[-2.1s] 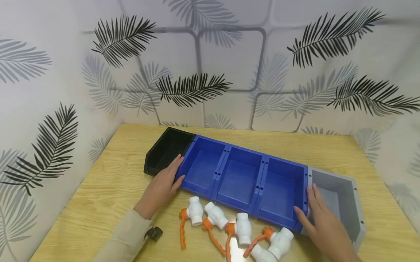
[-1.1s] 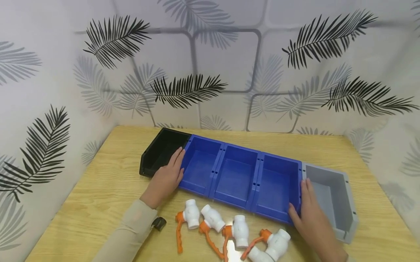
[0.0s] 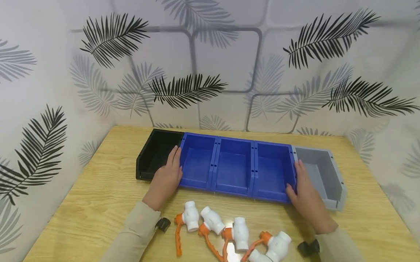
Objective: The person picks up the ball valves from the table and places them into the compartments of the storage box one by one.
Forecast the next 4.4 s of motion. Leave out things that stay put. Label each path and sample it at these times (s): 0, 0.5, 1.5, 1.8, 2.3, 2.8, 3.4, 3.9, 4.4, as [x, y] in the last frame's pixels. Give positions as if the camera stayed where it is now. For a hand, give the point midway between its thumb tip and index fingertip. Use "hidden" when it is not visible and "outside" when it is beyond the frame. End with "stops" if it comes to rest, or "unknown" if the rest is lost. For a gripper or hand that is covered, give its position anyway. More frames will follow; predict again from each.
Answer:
black, blue and gray storage box: [234, 167] [232, 161] [230, 152] stops
left hand: [184, 156] [184, 153] [184, 147] [184, 146] [183, 144] [156, 124] [146, 126] [152, 127] [150, 127]
right hand: [286, 170] [283, 162] [279, 150] [279, 150] [276, 150] [279, 170] [272, 211] [260, 233] [255, 241]

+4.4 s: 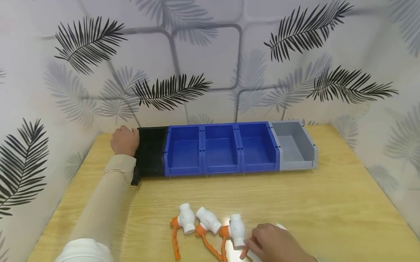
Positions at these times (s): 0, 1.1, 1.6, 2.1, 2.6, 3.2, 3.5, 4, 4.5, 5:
white ball valve with orange handle: [274, 233] [274, 233] [270, 234] [274, 232] [273, 220] [271, 205] [270, 203] stops
right hand: [249, 236] [250, 244] [250, 241] [252, 234] [253, 225] [263, 221] [265, 218] [270, 219] [270, 217] [269, 215]

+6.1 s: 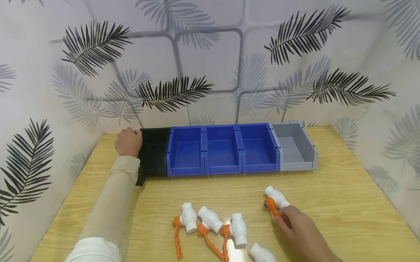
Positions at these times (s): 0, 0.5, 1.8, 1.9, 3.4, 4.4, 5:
white ball valve with orange handle: [274, 201] [286, 190] [300, 161] [299, 160] [290, 149] [284, 144] [283, 143]
right hand: [274, 211] [284, 202] [298, 173] [297, 171] [287, 159] [281, 153] [280, 151]

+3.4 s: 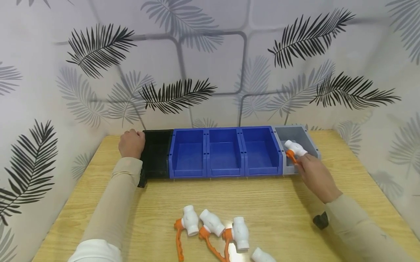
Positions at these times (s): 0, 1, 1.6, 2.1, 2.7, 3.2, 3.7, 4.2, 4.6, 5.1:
white ball valve with orange handle: [293, 152] [287, 147] stops
right hand: [290, 162] [284, 156] [283, 154] [282, 153] [282, 154] [282, 154] [282, 156] [282, 155] [282, 154] [291, 162]

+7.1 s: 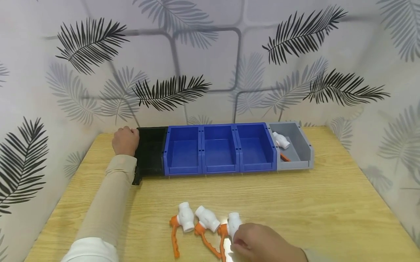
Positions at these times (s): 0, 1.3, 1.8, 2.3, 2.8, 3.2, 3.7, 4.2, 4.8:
white ball valve with orange handle: [230, 229] [231, 229] [231, 227] [230, 223] [231, 220] [233, 216] [235, 209] stops
right hand: [234, 239] [227, 248] [227, 247] [232, 238] [235, 233] [237, 227] [239, 219] [242, 213] [248, 214]

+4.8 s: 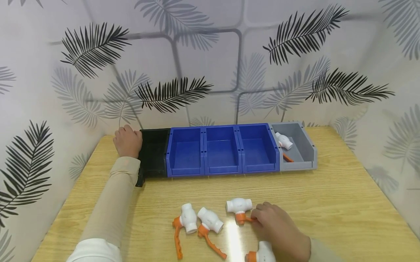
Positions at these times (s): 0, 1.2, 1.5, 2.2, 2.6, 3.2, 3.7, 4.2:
white ball valve with orange handle: [240, 210] [241, 204] [241, 204] [244, 202] [253, 188] [264, 169] [260, 155] [255, 147]
right hand: [251, 215] [251, 212] [252, 211] [252, 211] [258, 199] [266, 182] [260, 167] [255, 159]

